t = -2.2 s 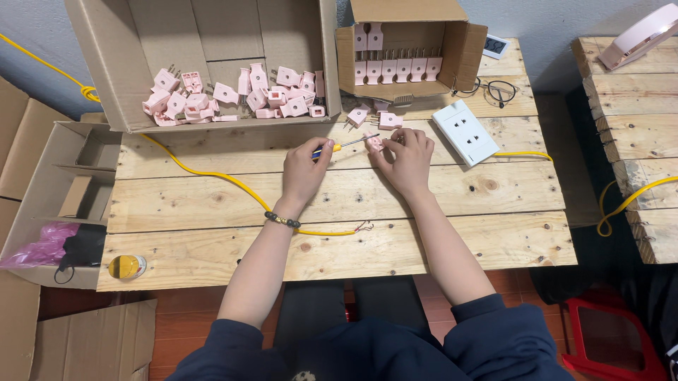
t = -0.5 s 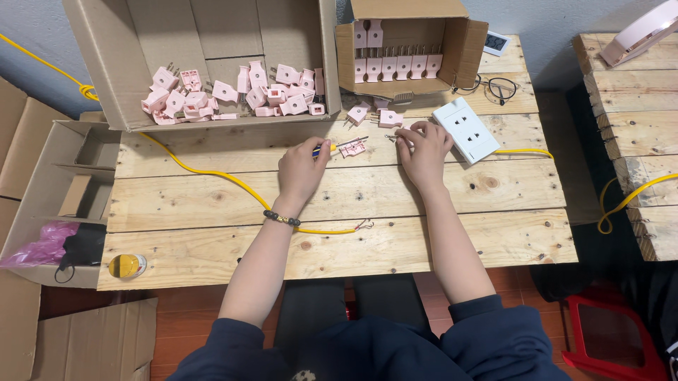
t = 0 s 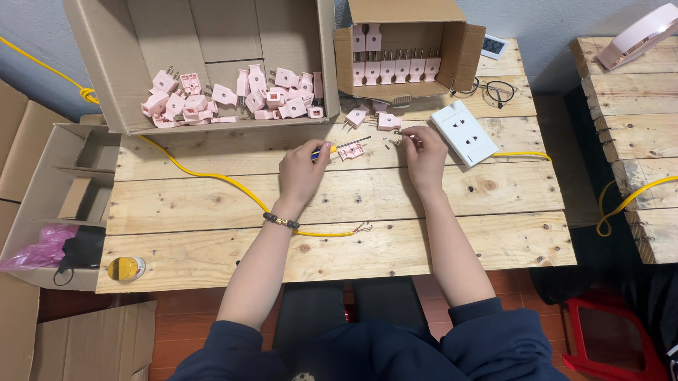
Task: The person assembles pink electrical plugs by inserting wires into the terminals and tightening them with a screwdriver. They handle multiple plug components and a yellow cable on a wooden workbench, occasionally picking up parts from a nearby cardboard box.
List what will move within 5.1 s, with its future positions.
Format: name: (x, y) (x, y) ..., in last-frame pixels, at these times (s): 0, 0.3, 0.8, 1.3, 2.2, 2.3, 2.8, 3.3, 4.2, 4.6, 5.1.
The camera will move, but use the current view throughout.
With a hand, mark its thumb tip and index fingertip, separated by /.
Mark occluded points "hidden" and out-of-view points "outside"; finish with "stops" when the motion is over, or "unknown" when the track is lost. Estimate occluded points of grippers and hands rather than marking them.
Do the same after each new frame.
yellow and blue screwdriver: (338, 148) (341, 155) (348, 151) (347, 152) (349, 150) (349, 151) (347, 153) (328, 144) (322, 147) stops
yellow cable with stripped end: (227, 179) (227, 179) (227, 179) (227, 179) (227, 179) (227, 179) (227, 179) (227, 179) (238, 168) stops
metal plug pin: (399, 133) (401, 131) (389, 141) (388, 143) (388, 141) (388, 141) (387, 142) (389, 141) (393, 139) (376, 144) (375, 145)
left hand: (328, 145)/(329, 148) (332, 150)/(331, 154) (339, 150)/(340, 148) (339, 152)/(342, 152) (341, 155)/(342, 140) (339, 156)/(342, 145) (338, 150)/(340, 146) (321, 147)/(318, 143) (356, 204)/(350, 200) (353, 169)/(365, 152) (355, 169)/(366, 155)
right hand: (404, 137)/(402, 132) (407, 136)/(412, 114) (394, 137)/(394, 130) (390, 142)/(390, 134) (387, 144)/(388, 135) (388, 144)/(388, 136) (387, 143)/(387, 136) (392, 136)/(393, 128) (398, 133)/(396, 130) (379, 144)/(377, 140) (380, 142)/(378, 139)

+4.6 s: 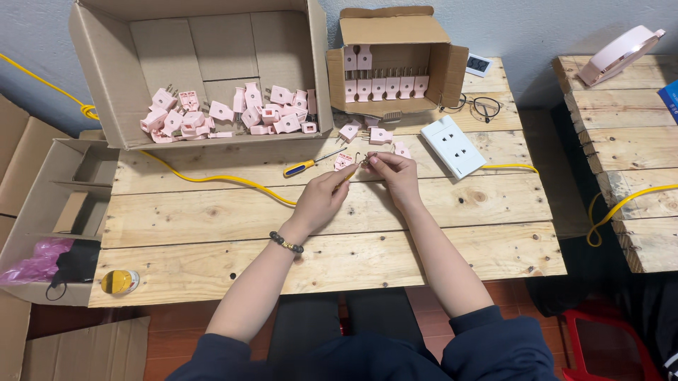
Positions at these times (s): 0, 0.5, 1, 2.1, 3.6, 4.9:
yellow and blue screwdriver: (316, 162) (316, 162) (316, 162) (325, 171) stops
left hand: (346, 183)/(356, 166) (347, 183)/(358, 169) (346, 184)/(358, 170) (322, 171)/(322, 167) (323, 174)/(326, 157) (318, 165)/(320, 166)

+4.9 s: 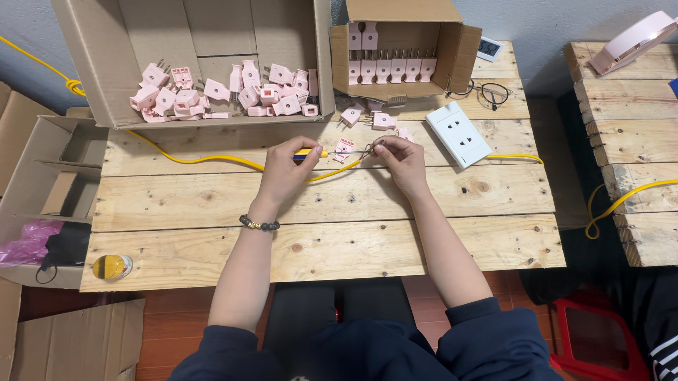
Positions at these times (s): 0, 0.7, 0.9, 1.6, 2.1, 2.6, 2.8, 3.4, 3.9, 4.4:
yellow and blue screwdriver: (328, 153) (328, 157) (330, 156) (331, 156) (329, 158) (329, 159) (334, 164) (339, 173) (339, 164) (335, 145)
metal plug pin: (372, 147) (370, 151) (369, 152) (370, 150) (370, 150) (377, 144) (379, 142) (379, 162) stops
metal plug pin: hidden hidden hidden hidden hidden hidden hidden hidden (386, 146) (370, 148)
left hand: (319, 148)/(321, 149) (320, 150)/(321, 157) (322, 160)/(327, 153) (325, 151)/(324, 137) (325, 149)/(327, 147) (336, 172)/(331, 156) (332, 170)/(331, 164) (331, 176)/(332, 173) (337, 172)/(340, 167) (334, 157)/(333, 137)
right hand: (376, 147)/(375, 142) (373, 150)/(372, 148) (373, 150)/(372, 149) (374, 148)/(372, 146) (373, 148)/(371, 145) (379, 143)/(378, 139) (382, 142)/(382, 138) (399, 145)/(392, 135) (396, 140)/(394, 139) (373, 146)/(376, 148)

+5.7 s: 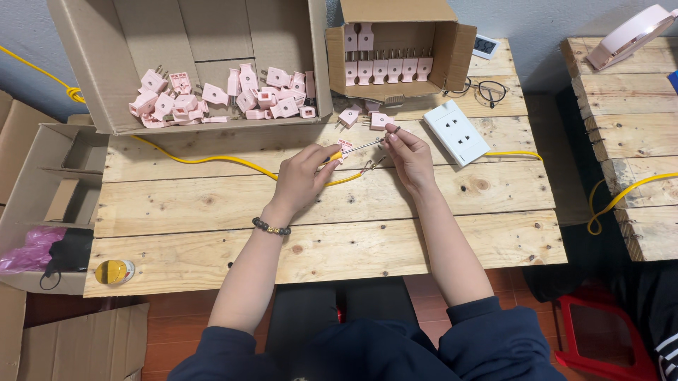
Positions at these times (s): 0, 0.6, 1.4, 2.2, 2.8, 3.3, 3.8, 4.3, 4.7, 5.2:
yellow and blue screwdriver: (344, 153) (344, 153) (339, 156) (342, 156) (344, 151) (342, 155) (345, 153) (343, 153) (311, 138) (304, 145)
left hand: (336, 163)/(341, 150) (331, 162)/(338, 153) (325, 151)/(327, 144) (326, 151)/(334, 148) (332, 159)/(338, 141) (329, 151)/(336, 154) (333, 160)/(337, 141) (334, 158)/(334, 145) (307, 147)/(303, 138) (301, 158)/(298, 146)
right hand: (390, 135)/(389, 125) (385, 139)/(384, 135) (381, 143)/(381, 140) (382, 141)/(382, 136) (385, 138)/(386, 133) (383, 139)/(384, 134) (387, 137)/(387, 133) (385, 138)/(386, 133) (389, 134)/(390, 131) (390, 136)/(392, 132)

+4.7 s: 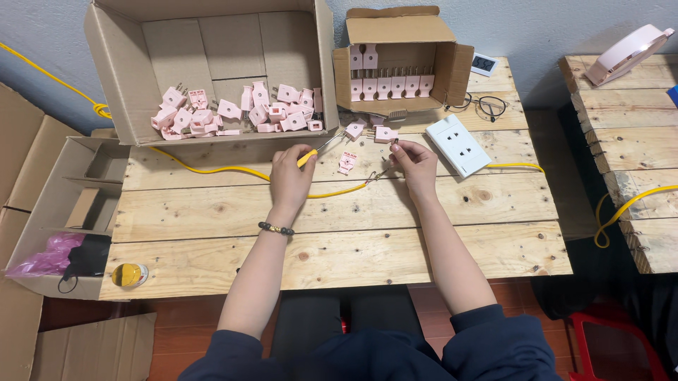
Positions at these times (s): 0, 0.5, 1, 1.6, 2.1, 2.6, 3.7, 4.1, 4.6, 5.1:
metal plug pin: (392, 147) (394, 147) (394, 146) (377, 157) (370, 163) stops
left hand: (314, 158)/(310, 149) (308, 169)/(306, 157) (363, 150)/(361, 145) (371, 166)/(374, 159) (365, 169)/(367, 163) (363, 169)/(369, 165) (367, 172)/(368, 164) stops
right hand: (392, 146)/(394, 143) (393, 148)/(395, 145) (392, 147)/(393, 143) (377, 156)/(378, 150) (370, 168)/(371, 161) stops

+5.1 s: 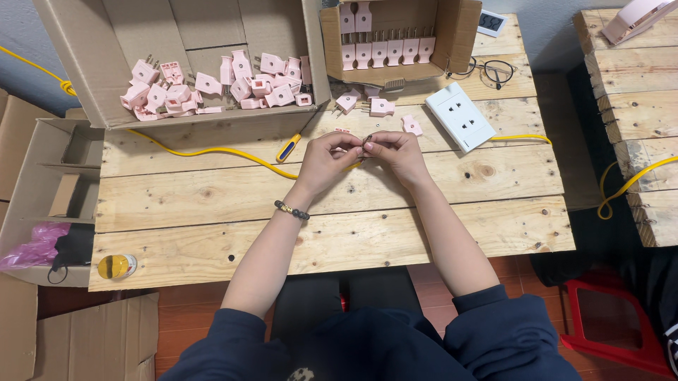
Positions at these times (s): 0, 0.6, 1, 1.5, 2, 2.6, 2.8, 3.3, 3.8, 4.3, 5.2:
yellow and blue screwdriver: (300, 134) (300, 134) (300, 134) (300, 134) (312, 129) (327, 122) (328, 119) (349, 131) (347, 133) (342, 133) (337, 131)
metal plug pin: (367, 141) (367, 141) (369, 142) (372, 140) (394, 121) (399, 117) (399, 117) (392, 121) (388, 125) stops
left hand: (361, 151)/(362, 143) (360, 150)/(365, 144) (362, 151)/(366, 138) (358, 148)/(364, 131) (310, 143)/(311, 127) (324, 134)/(329, 115) (323, 129)/(328, 108) (340, 136)/(344, 125) (337, 138)/(342, 128) (334, 132)/(331, 124) (326, 123)/(323, 124)
right hand: (365, 147)/(366, 142) (365, 146)/(365, 141) (368, 147)/(369, 144) (368, 147)/(369, 144) (388, 125)/(393, 124) (395, 121)/(399, 120) (396, 121)/(400, 119) (394, 122)/(396, 115) (389, 127)/(392, 119) (380, 134)/(383, 127) (384, 131)/(386, 124)

